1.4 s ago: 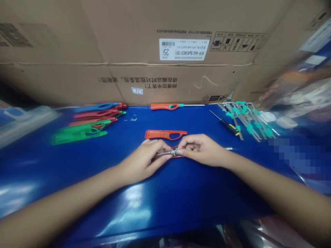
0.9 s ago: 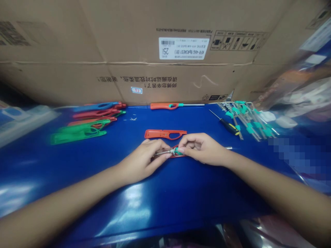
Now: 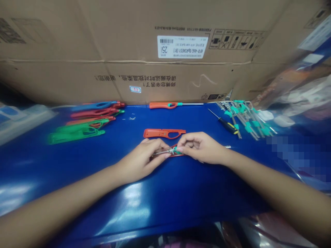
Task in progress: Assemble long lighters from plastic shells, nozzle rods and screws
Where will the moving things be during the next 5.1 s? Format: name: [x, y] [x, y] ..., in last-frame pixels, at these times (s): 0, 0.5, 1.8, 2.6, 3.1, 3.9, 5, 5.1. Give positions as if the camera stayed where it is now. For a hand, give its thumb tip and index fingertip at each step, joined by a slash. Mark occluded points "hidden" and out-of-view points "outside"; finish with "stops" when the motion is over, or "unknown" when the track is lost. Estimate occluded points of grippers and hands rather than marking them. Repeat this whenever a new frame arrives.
orange lighter shell, inner side half: [174, 155] [174, 155] [173, 155] [174, 154] [174, 154] [173, 145] stops

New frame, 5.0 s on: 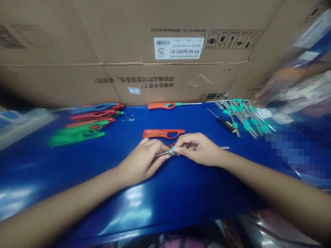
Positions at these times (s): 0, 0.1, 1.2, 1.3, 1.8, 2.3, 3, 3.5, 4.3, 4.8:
orange lighter shell, inner side half: [172, 145] [172, 145] [167, 145] [167, 144] [166, 146] stops
left hand: [168, 157]/[168, 154] [168, 158]/[168, 155] [161, 154]/[165, 148] [161, 152]/[165, 147] [160, 148]/[164, 143] [160, 151]/[164, 148] [160, 149]/[163, 147] stops
right hand: [174, 151]/[175, 154] [174, 151]/[175, 155] [181, 147]/[173, 145] [180, 149]/[171, 143] [179, 153]/[168, 145] [179, 153]/[168, 147] [180, 159]/[165, 148] [179, 159]/[166, 148] [179, 159]/[164, 148] [184, 151]/[172, 144]

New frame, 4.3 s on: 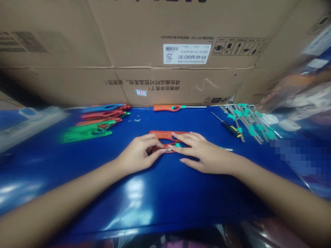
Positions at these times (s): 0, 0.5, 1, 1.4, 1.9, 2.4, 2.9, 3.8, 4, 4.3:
left hand: [165, 151]/[166, 150] [164, 150]/[165, 149] [165, 153]/[172, 147] [166, 157]/[178, 152] [165, 154]/[176, 152] [167, 155]/[178, 153] [167, 156]/[178, 153] [165, 152]/[178, 151] [157, 140]/[165, 136] [156, 138]/[161, 134]
right hand: [183, 161]/[169, 149] [188, 152]/[176, 146] [190, 151]/[189, 151] [195, 149]/[193, 146] [197, 149]/[200, 152] [198, 150]/[203, 156] [195, 153]/[198, 156] [193, 147]/[196, 149] [192, 146]/[192, 147] [194, 139]/[186, 137]

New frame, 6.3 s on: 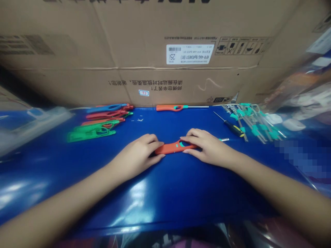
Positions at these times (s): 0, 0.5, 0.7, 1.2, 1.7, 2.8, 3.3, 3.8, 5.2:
orange lighter shell, inner side half: [171, 152] [172, 152] [172, 152] [172, 148] [172, 158] [171, 152] [170, 149] [174, 145] [170, 141]
orange lighter shell, cover half: [171, 147] [172, 148] [173, 148] [172, 144] [172, 154] [171, 148] [170, 145] [174, 142] [170, 139]
metal nozzle rod with teal trigger mechanism: [183, 145] [226, 139] [226, 139] [225, 140] [224, 142] [178, 148] [231, 135] hidden [194, 137]
left hand: [163, 155]/[165, 147] [167, 157]/[163, 153] [166, 157]/[163, 153] [167, 153]/[160, 157] [176, 163]/[180, 155] [164, 155]/[170, 149] [167, 155]/[170, 144] [164, 154]/[167, 147] [159, 148]/[161, 141]
right hand: [185, 151]/[179, 140] [187, 150]/[185, 148] [186, 150]/[185, 148] [190, 144]/[190, 142] [185, 157]/[179, 154] [188, 151]/[183, 146] [192, 145]/[189, 143] [194, 141]/[192, 141] [194, 144]/[190, 135]

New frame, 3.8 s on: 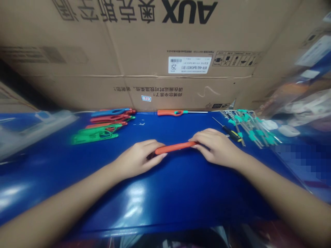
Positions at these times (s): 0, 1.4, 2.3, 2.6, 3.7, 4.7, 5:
orange lighter shell, inner side half: [174, 149] [171, 145] [170, 151] [167, 155] [174, 152] [175, 156] [175, 156]
orange lighter shell, cover half: [174, 146] [171, 142] [170, 149] [167, 151] [174, 148] [175, 152] [175, 152]
metal nozzle rod with teal trigger mechanism: hidden [194, 141] [189, 147] [190, 150] [197, 143] [202, 148] [202, 148]
black and yellow screwdriver: [230, 132] [230, 132] [230, 132] [230, 132] [230, 132] [223, 128] [222, 127]
left hand: [165, 157]/[168, 150] [160, 151]/[162, 144] [163, 157]/[165, 153] [166, 157]/[161, 163] [163, 156]/[167, 146] [164, 159]/[168, 150] [163, 158]/[168, 149]
right hand: [193, 145]/[191, 145] [194, 148]/[190, 139] [188, 150]/[186, 148] [189, 153]/[186, 150] [195, 147]/[198, 145] [209, 136]/[209, 131] [223, 130]/[225, 130]

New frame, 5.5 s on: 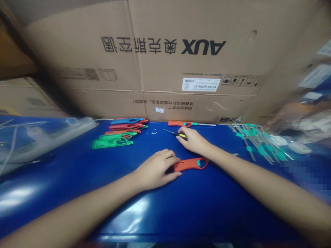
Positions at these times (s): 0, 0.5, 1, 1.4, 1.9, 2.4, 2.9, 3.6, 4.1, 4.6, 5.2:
orange lighter shell, inner side half: [187, 168] [189, 170] [192, 171] stops
orange lighter shell, cover half: [187, 164] [189, 166] [192, 167] stops
metal nozzle rod with teal trigger mechanism: [200, 163] [200, 165] [215, 161] [216, 160] [214, 160] [214, 160] [205, 165] [214, 159] [214, 160] [204, 165] hidden
black and yellow screwdriver: [179, 135] [175, 133] [205, 140] [212, 143] [210, 147] [210, 148] [209, 151] [213, 151] [212, 154] stops
small silver screw: hidden hidden [177, 140] [182, 149] [180, 156] [179, 157] [182, 163] [181, 164] [181, 165] [182, 167] hidden
left hand: [180, 174]/[182, 163] [180, 176]/[183, 164] [187, 180]/[189, 166] [182, 158]/[183, 160] [182, 157]/[182, 154] [181, 156]/[182, 164] [184, 160]/[182, 170] [185, 168]/[185, 167] [185, 170]/[185, 170] [185, 172]/[185, 174] [188, 175]/[189, 176]
right hand: [178, 137]/[178, 136] [175, 135]/[174, 134] [207, 134]/[205, 137] [215, 133]/[213, 140] [213, 137]/[210, 145] [215, 138]/[213, 145] [209, 142]/[208, 149] [216, 140]/[216, 148] [215, 144]/[214, 151] [212, 152]/[213, 144] [206, 161]/[222, 138]

